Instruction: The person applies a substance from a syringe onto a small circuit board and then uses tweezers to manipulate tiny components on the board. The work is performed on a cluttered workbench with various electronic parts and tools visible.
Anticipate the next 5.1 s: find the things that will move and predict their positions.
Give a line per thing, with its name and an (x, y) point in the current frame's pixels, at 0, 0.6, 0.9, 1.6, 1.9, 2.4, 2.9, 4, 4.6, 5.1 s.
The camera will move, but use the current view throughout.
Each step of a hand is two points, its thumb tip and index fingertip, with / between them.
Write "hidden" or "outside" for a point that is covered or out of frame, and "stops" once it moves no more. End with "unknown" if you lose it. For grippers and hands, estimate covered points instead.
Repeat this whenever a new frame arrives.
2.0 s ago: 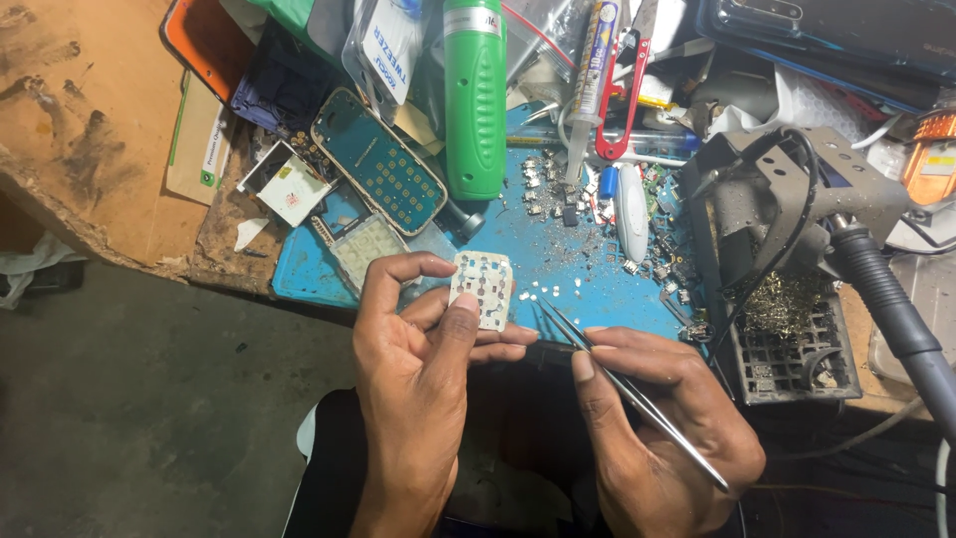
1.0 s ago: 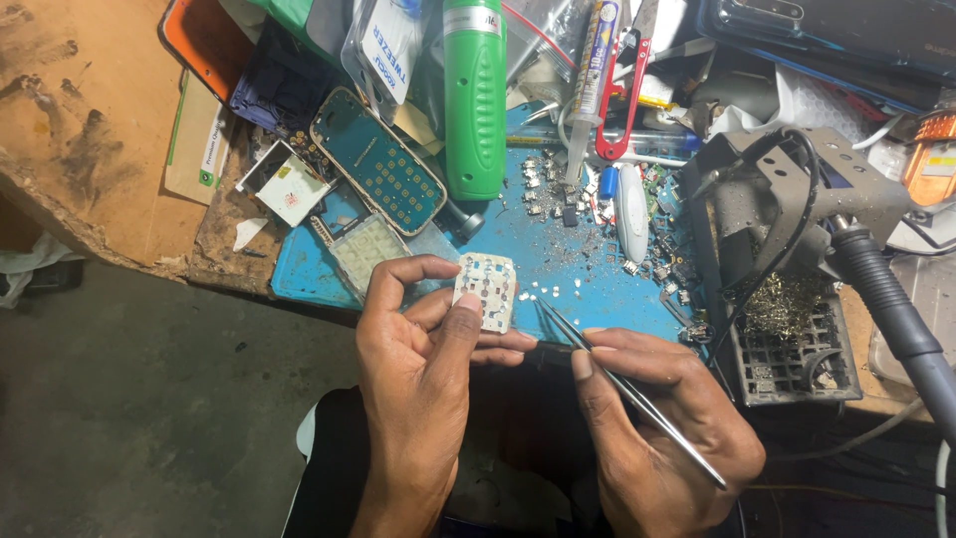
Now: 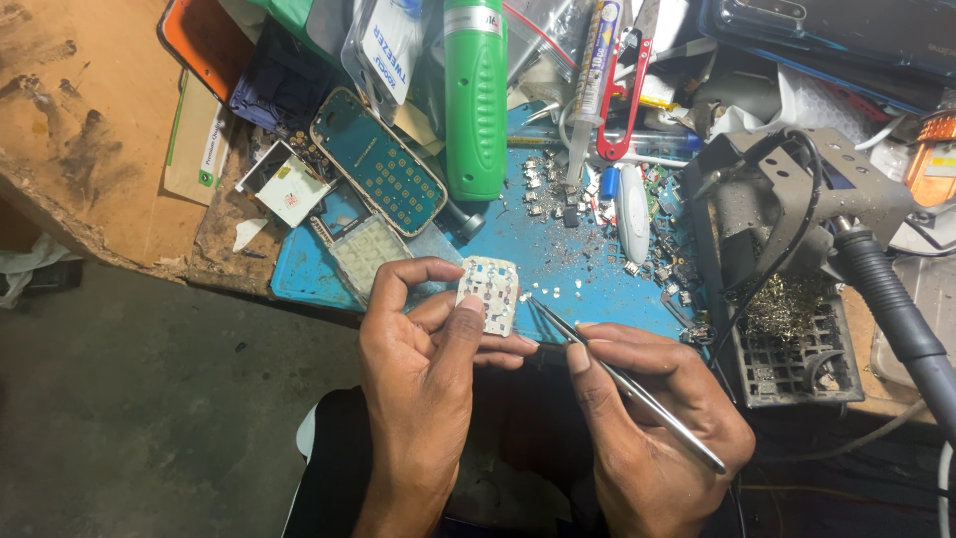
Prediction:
white keypad membrane sheet: (487, 294) (489, 295) (513, 302) (520, 306) stops
metal tweezers: (627, 384) (643, 387) (668, 404) (656, 412) (638, 404) stops
left hand: (473, 294)/(461, 267) (476, 296)/(460, 265) (501, 306)/(497, 266) (510, 306)/(518, 279) (515, 305)/(528, 284) stops
right hand: (583, 349)/(598, 346) (598, 351)/(615, 348) (612, 362)/(637, 367) (596, 370)/(617, 370) (590, 370)/(607, 367) (590, 376)/(609, 366) (586, 381)/(599, 369) (588, 377)/(604, 368) stops

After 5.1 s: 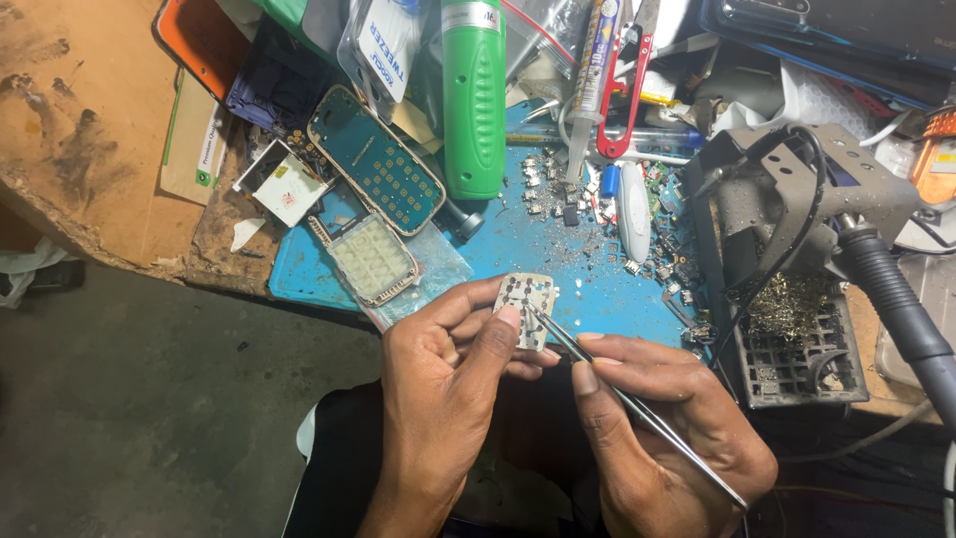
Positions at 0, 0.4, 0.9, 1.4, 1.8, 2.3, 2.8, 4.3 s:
white keypad membrane sheet: (523, 311) (524, 309) (525, 309) (524, 311) (526, 313) (528, 312) (520, 307) (488, 301)
metal tweezers: (639, 408) (638, 409) (639, 412) (639, 413) (640, 413) (641, 412) (663, 415) (626, 389)
left hand: (515, 306)/(531, 286) (517, 306)/(532, 286) (515, 306)/(531, 285) (514, 308)/(531, 284) (515, 306)/(531, 286) (516, 310)/(532, 286) (507, 304)/(520, 281) (476, 297)/(481, 263)
right hand: (592, 373)/(605, 367) (587, 378)/(604, 372) (585, 379)/(599, 373) (586, 376)/(599, 370) (585, 376)/(599, 370) (586, 375)/(601, 372) (605, 372)/(627, 371) (581, 357)/(593, 353)

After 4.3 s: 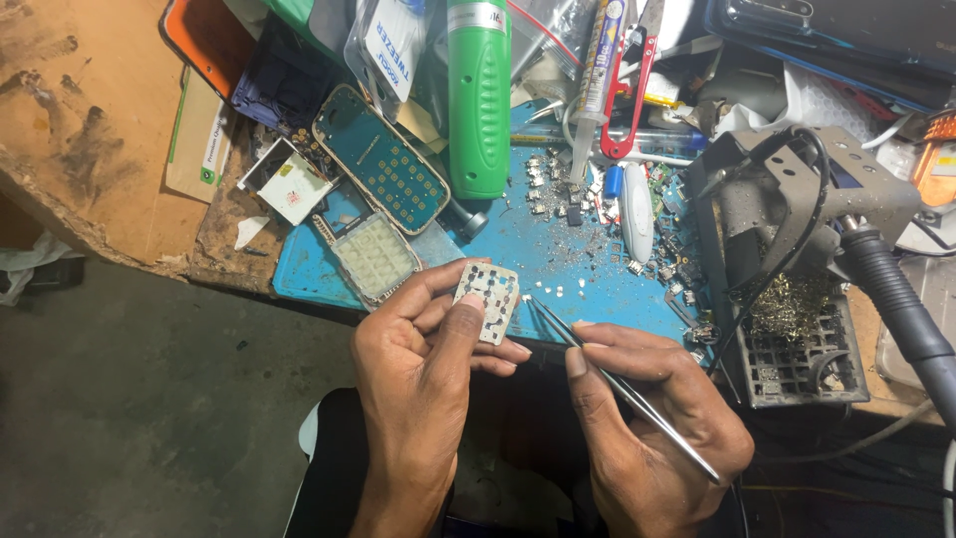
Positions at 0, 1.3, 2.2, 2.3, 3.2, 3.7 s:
metal tweezers: (624, 389) (632, 387) (651, 381) stops
left hand: (475, 297)/(481, 264) (481, 296)/(486, 266) (495, 303)/(504, 274) (495, 302)/(506, 275) (493, 301)/(502, 271) (493, 299)/(499, 270)
right hand: (579, 357)/(592, 353) (590, 352)/(600, 349) (602, 351)/(623, 346) stops

